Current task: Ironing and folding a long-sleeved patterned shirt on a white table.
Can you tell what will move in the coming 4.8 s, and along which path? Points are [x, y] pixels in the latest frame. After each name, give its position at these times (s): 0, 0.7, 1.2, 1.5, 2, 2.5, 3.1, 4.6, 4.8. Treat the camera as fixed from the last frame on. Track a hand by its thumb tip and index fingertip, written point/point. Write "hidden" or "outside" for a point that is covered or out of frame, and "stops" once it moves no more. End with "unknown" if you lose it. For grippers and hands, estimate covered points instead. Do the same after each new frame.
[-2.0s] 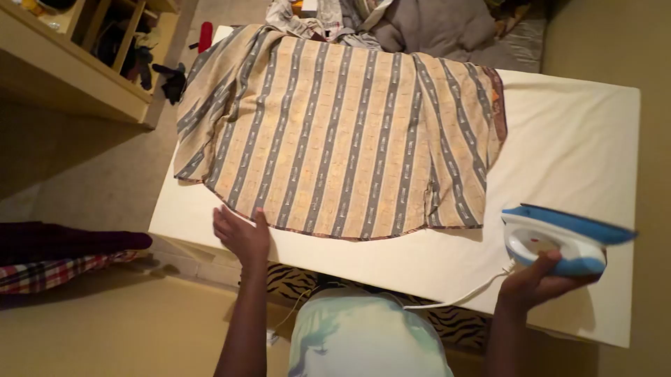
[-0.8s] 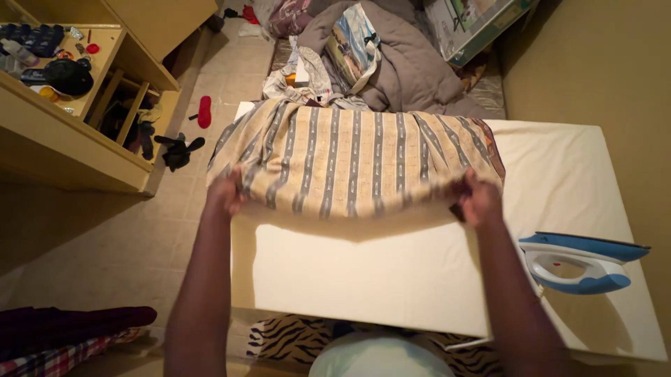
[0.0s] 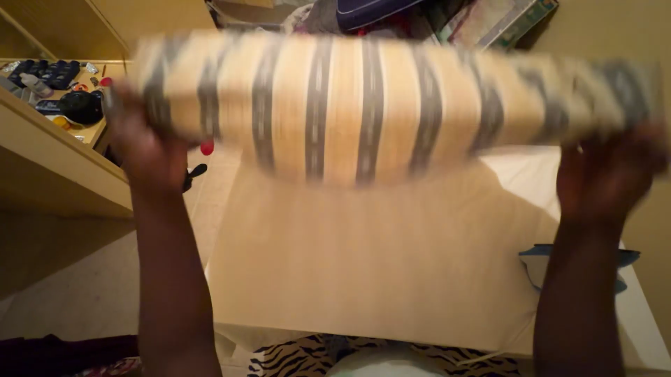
beige and grey striped shirt: [362, 105] [335, 240] [332, 225] [344, 230] [342, 209] [353, 211] [347, 225] stops
left hand: [120, 87]/[141, 66] [182, 310]/[194, 301] [156, 314]/[150, 312] [304, 216]/[302, 204] [452, 142]/[439, 123] [480, 104]/[475, 95] [407, 196]/[403, 180] [336, 324]/[341, 315] [301, 230]/[304, 220]
right hand: [649, 134]/[621, 112] [480, 373]/[470, 342] outside [460, 289]/[474, 274] [457, 281]/[471, 270] [457, 301]/[455, 288] [475, 311]/[482, 294] [437, 312]/[457, 295] [367, 250]/[384, 228]

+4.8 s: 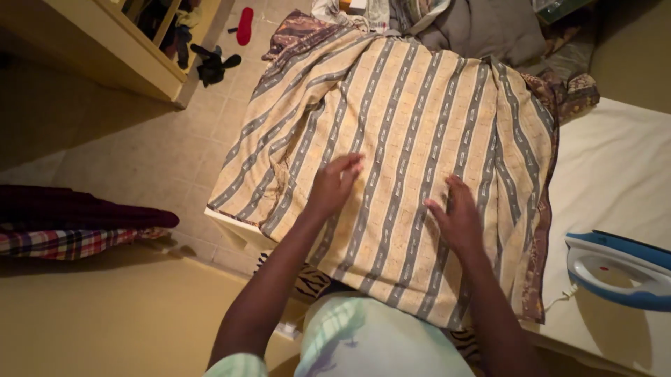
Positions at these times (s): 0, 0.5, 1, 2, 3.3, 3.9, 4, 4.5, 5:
beige and grey striped shirt: [398, 173] [401, 166] [405, 164] [386, 169] [402, 165] [390, 153] stops
left hand: [359, 167]/[362, 156] [351, 80]/[345, 71] [328, 59]/[316, 54] [245, 216]/[213, 212] [259, 235]/[247, 231] [346, 193]/[343, 180] [362, 174]/[360, 157] [315, 119]/[297, 96] [347, 169]/[338, 145]
right hand: [426, 201]/[449, 180] [457, 140]/[482, 124] [507, 114]/[536, 108] [459, 203]/[493, 190] [461, 248]/[494, 230] [424, 213]/[464, 191] [431, 194]/[468, 177] [480, 192]/[511, 181] [451, 214]/[488, 204]

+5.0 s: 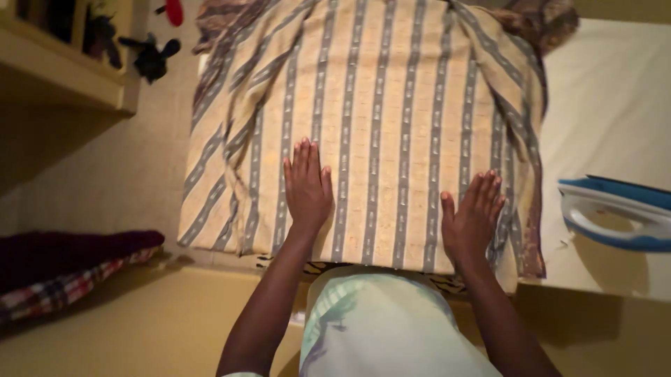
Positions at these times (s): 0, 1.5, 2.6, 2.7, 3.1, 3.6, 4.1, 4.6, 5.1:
beige and grey striped shirt: [367, 131] [367, 131] [367, 131] [367, 131] [365, 140] [415, 138] [384, 139] stops
blue and white iron: [621, 213] [621, 213] [555, 313] [593, 323] [651, 346] [581, 316] [438, 218] [481, 187] [491, 198]
left hand: [326, 167]/[310, 142] [472, 253]/[474, 223] [492, 231]/[494, 211] [537, 219]/[543, 201] [556, 183]/[568, 175] [654, 185]/[659, 178] [363, 162]/[360, 147] [325, 166]/[294, 141] [316, 157]/[279, 136]
right hand: [445, 194]/[482, 173] [615, 250]/outside [584, 310]/[612, 287] [633, 320]/[660, 308] outside [618, 318]/[636, 289] [449, 202]/[471, 173] [490, 165]/[520, 141] [505, 173]/[535, 158]

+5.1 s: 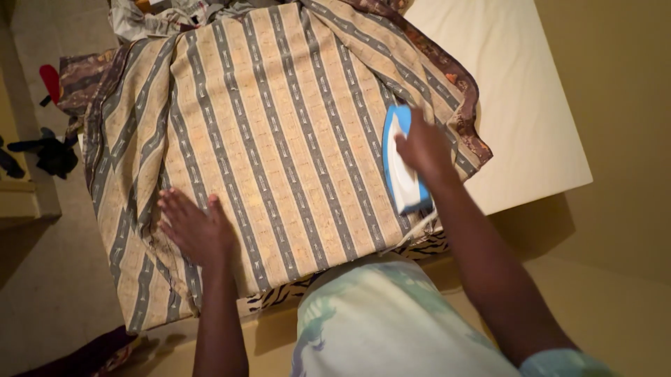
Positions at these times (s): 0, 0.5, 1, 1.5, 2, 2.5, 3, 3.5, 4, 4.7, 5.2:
blue and white iron: [405, 159] [384, 155] [338, 187] [343, 193] [305, 186] [257, 177] [211, 198] [232, 239] [246, 266] [245, 257] [250, 243]
left hand: [215, 193]/[171, 188] [211, 195]/[169, 189] [222, 189]/[180, 183] [200, 210]/[160, 209] [187, 225]/[151, 219] [131, 254]/[123, 235] [113, 292]/[131, 246] [112, 333]/[131, 285] [140, 331]/[148, 311] [197, 310]/[199, 298] [210, 320]/[201, 306]
right hand: [396, 135]/[416, 112] [373, 134]/[390, 106] [325, 173]/[329, 140] [322, 183]/[324, 152] [280, 184]/[274, 151] [231, 185]/[213, 150] [180, 207]/[157, 173] [209, 253]/[187, 232] [232, 292]/[208, 272] [227, 280]/[206, 265] [227, 266]/[203, 245]

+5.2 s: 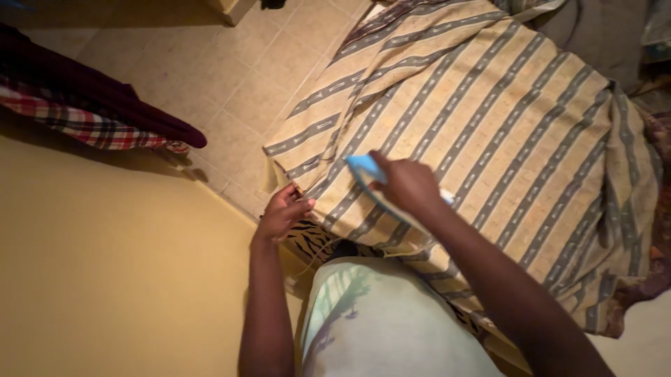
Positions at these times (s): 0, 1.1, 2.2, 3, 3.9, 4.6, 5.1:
beige and grey striped shirt: [477, 162] [468, 176] stops
blue and white iron: [398, 190] [452, 196] [525, 256] [517, 298] [502, 288] [513, 285] [452, 241]
left hand: [310, 202]/[309, 187] [411, 173]/[418, 160] [462, 213]/[456, 175] [486, 239]/[492, 203] [446, 185]/[436, 148] [427, 170]/[412, 135] [411, 171]/[399, 136]
right hand: [372, 185]/[371, 155] [444, 181]/[459, 154] [532, 234]/[571, 228] [529, 279]/[563, 280] [509, 270]/[542, 263] [520, 266]/[554, 259] [449, 222]/[470, 200]

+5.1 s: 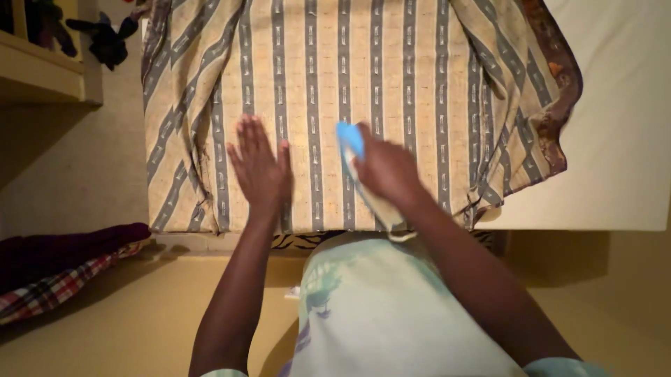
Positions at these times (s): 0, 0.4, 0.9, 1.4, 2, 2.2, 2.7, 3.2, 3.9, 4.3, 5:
blue and white iron: [369, 176] [404, 142] [358, 195] [453, 150] [376, 174] [400, 148] [367, 174] [461, 127] [460, 157] [426, 168] [367, 172]
left hand: [287, 142]/[255, 117] [251, 133]/[215, 114] [261, 149]/[225, 130] [275, 172]/[241, 155] [269, 186]/[240, 170] [237, 192]/[202, 181] [255, 197]/[227, 184] [475, 266]/[472, 235] [480, 292]/[487, 275] [323, 170]/[327, 162] [242, 180]/[208, 168]
right hand: [353, 163]/[360, 127] [389, 127]/[403, 92] [341, 207]/[320, 175] [453, 169]/[415, 186] [370, 197]/[334, 193] [383, 164]/[355, 148] [350, 197]/[324, 177] [472, 147]/[431, 159] [474, 189]/[439, 192] [425, 194]/[392, 194] [344, 190]/[319, 161]

